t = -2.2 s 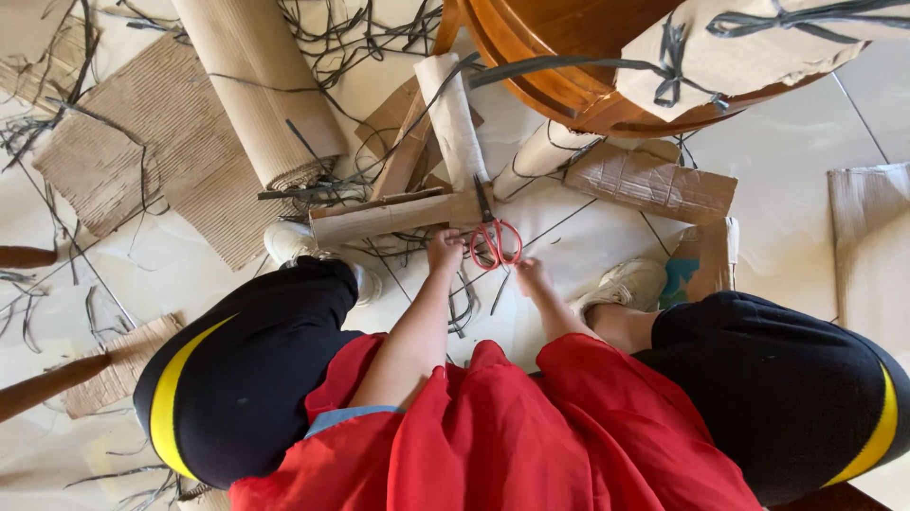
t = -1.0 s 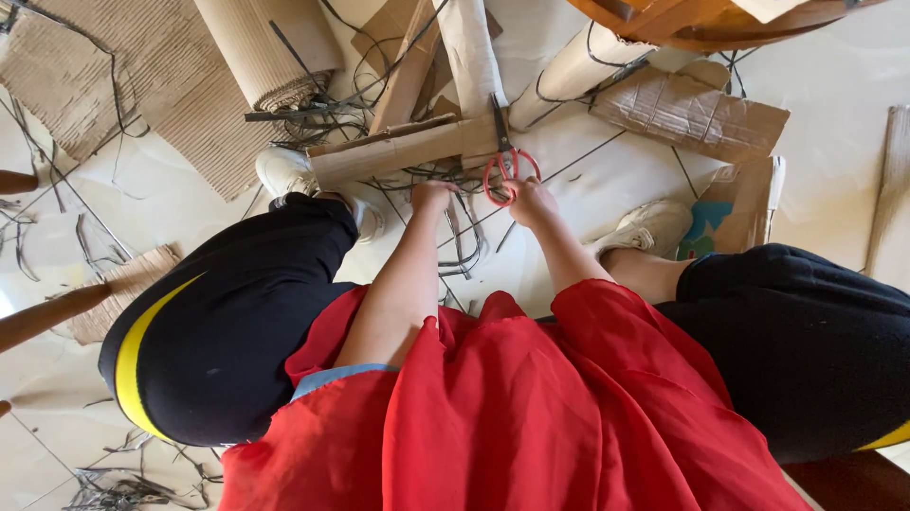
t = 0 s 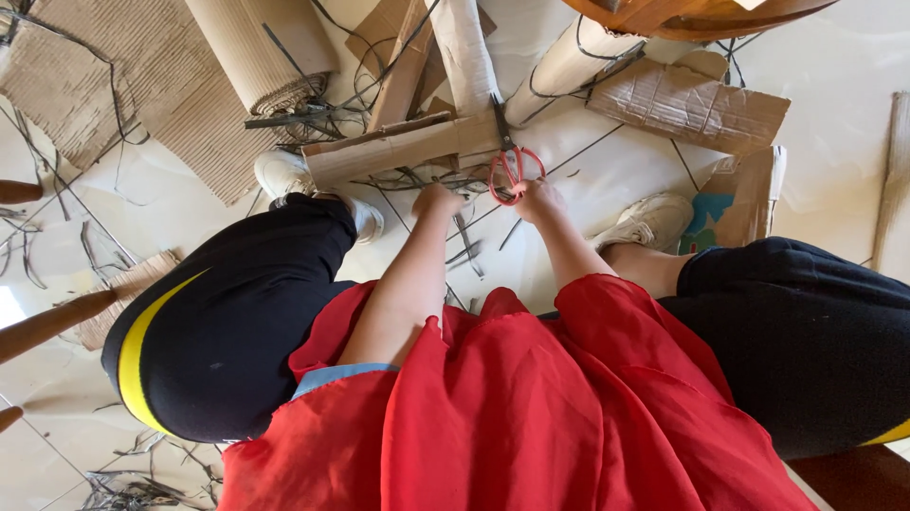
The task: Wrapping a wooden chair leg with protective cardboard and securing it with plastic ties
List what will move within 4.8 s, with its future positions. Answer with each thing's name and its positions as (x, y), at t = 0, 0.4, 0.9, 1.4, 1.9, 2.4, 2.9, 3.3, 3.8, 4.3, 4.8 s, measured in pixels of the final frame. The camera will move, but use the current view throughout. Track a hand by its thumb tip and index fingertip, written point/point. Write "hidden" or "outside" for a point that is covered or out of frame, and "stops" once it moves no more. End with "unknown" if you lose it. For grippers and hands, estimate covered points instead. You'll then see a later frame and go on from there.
red-handled scissors: (510, 159) (528, 170) (523, 163) stops
black plastic tie strip: (462, 220) (467, 189) (485, 182) (493, 165) (550, 121) (503, 163) (493, 160) (502, 156) (489, 168) (494, 190) (494, 194)
left hand: (456, 205)/(450, 205) (451, 216)/(443, 213) (463, 204)/(473, 196) (481, 191)/(485, 191) (478, 192)/(480, 198) (491, 136)/(499, 138) (474, 145)/(481, 144) (483, 157)/(486, 159) (487, 170)/(486, 161) (497, 206)/(497, 203) (494, 186)/(490, 175)
right hand: (518, 200)/(509, 195) (534, 208)/(554, 190) (506, 214)/(498, 191) (535, 146)/(517, 136) (642, 113)/(639, 97) (511, 169)/(508, 171) (517, 177)/(519, 163) (540, 147)/(539, 132) (505, 168)/(504, 175) (495, 184)/(498, 193) (491, 193)/(492, 194)

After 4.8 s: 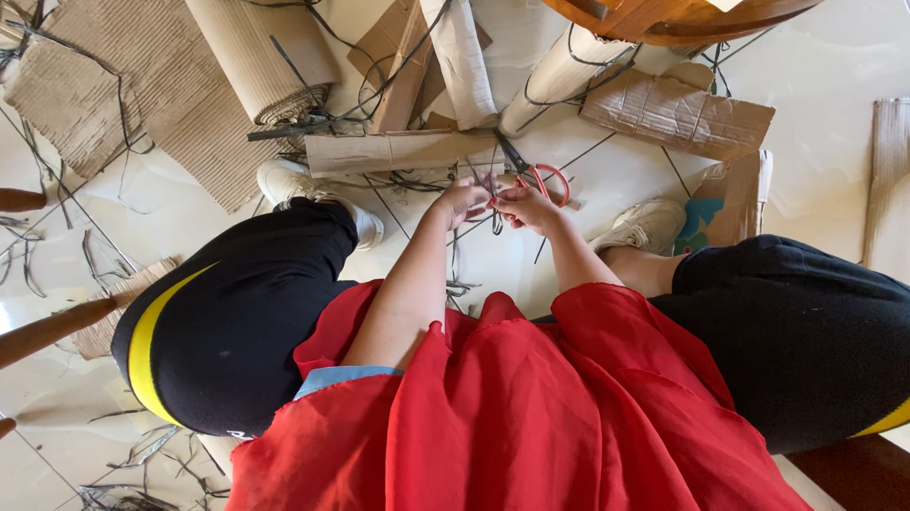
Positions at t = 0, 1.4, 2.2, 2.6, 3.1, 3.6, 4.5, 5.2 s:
left hand: (493, 195)/(489, 184) (476, 154)/(488, 154) (478, 159)/(488, 157) (478, 160)/(490, 159) (483, 160)/(491, 164) (447, 146)/(454, 143) (492, 171)/(488, 168) (491, 172)/(486, 169)
right hand: (491, 202)/(492, 203) (481, 199)/(488, 210) (483, 202)/(490, 213) (483, 193)/(486, 196) (487, 189)/(489, 195) (496, 185)/(498, 192) (492, 183)/(493, 187) (488, 182)/(492, 192)

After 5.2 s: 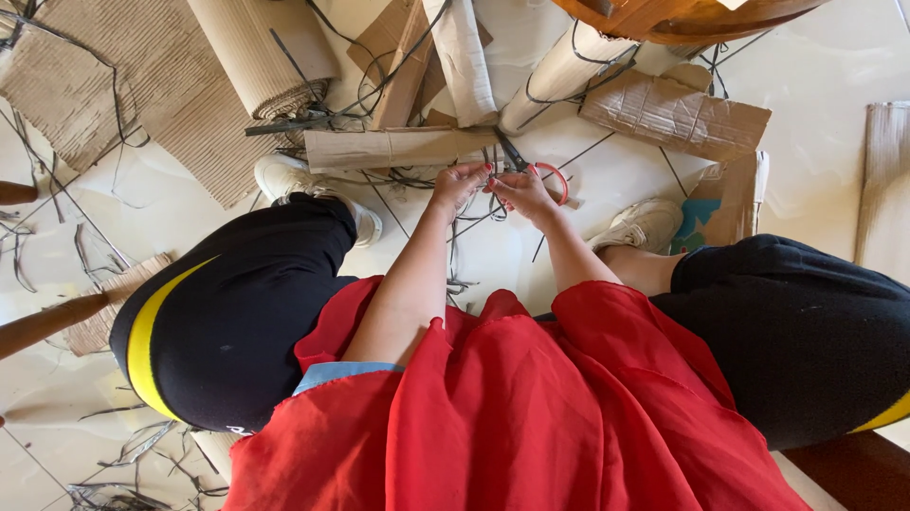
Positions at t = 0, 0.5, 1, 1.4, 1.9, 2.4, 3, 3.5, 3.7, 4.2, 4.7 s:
black plastic tie strip: (493, 186) (493, 186) (494, 186) (491, 181) (492, 177) (506, 157) (527, 131) (550, 104) (545, 105) (549, 119) (545, 107)
left hand: (491, 170)/(486, 167) (493, 175)/(488, 168) (492, 171)/(487, 172) (485, 159)/(480, 161) (495, 168)/(487, 156) (493, 147)/(492, 148) (464, 123)/(464, 120) (523, 75)/(529, 63) (530, 78)/(519, 70) (499, 92)/(511, 85) (518, 118)/(526, 103)
right hand: (488, 181)/(491, 190) (488, 181)/(492, 191) (487, 185)/(491, 193) (487, 183)/(490, 192) (493, 184)/(492, 186) (517, 164)/(515, 159) (583, 146)/(583, 138) (612, 80)/(606, 92) (610, 91)/(607, 92) (586, 110)/(586, 101) (549, 135)/(561, 115)

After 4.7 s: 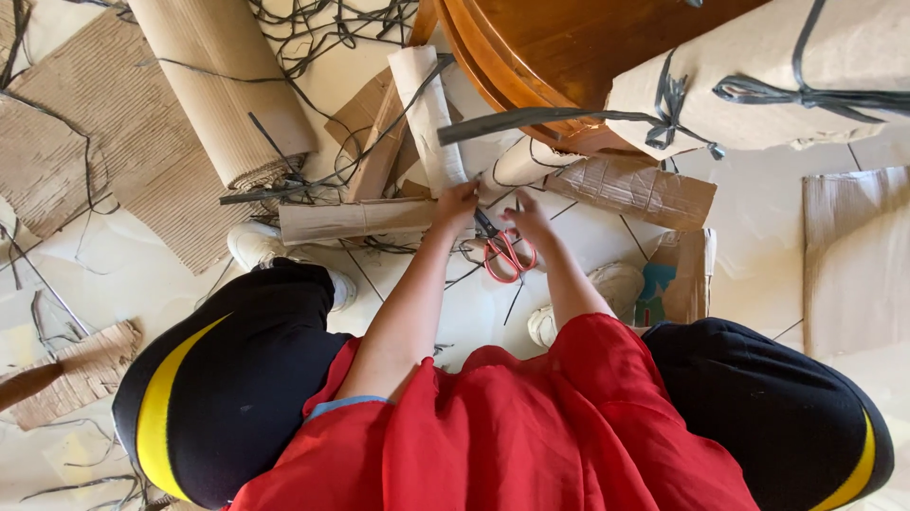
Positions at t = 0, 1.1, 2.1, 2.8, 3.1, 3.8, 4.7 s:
left hand: (476, 197)/(483, 182) (493, 198)/(492, 193) (491, 203)/(490, 197) (492, 208)/(494, 201) (495, 208)/(496, 201) (486, 208)/(488, 214) (463, 175)/(470, 176)
right hand: (505, 210)/(516, 191) (481, 212)/(484, 212) (494, 190)/(497, 192) (497, 190)/(500, 189) (501, 189)/(508, 186) (496, 201)/(492, 219) (523, 182)/(521, 187)

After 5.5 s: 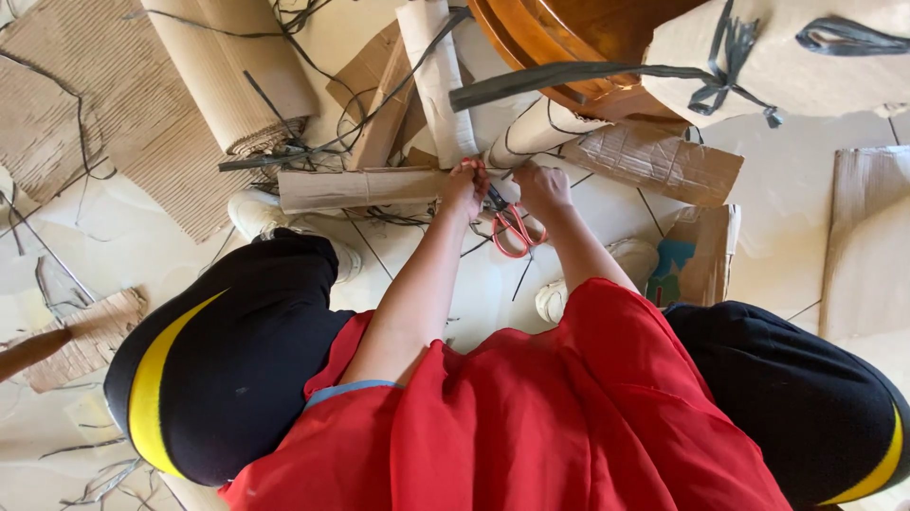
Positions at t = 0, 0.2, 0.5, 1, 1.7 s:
left hand: (467, 159)/(474, 161) (478, 164)/(483, 171) (494, 173)/(496, 181) (498, 174)/(500, 175) (502, 168)/(492, 170)
right hand: (525, 181)/(522, 185) (519, 179)/(518, 183) (505, 180)/(511, 189) (515, 174)/(515, 184) (512, 181)/(508, 182)

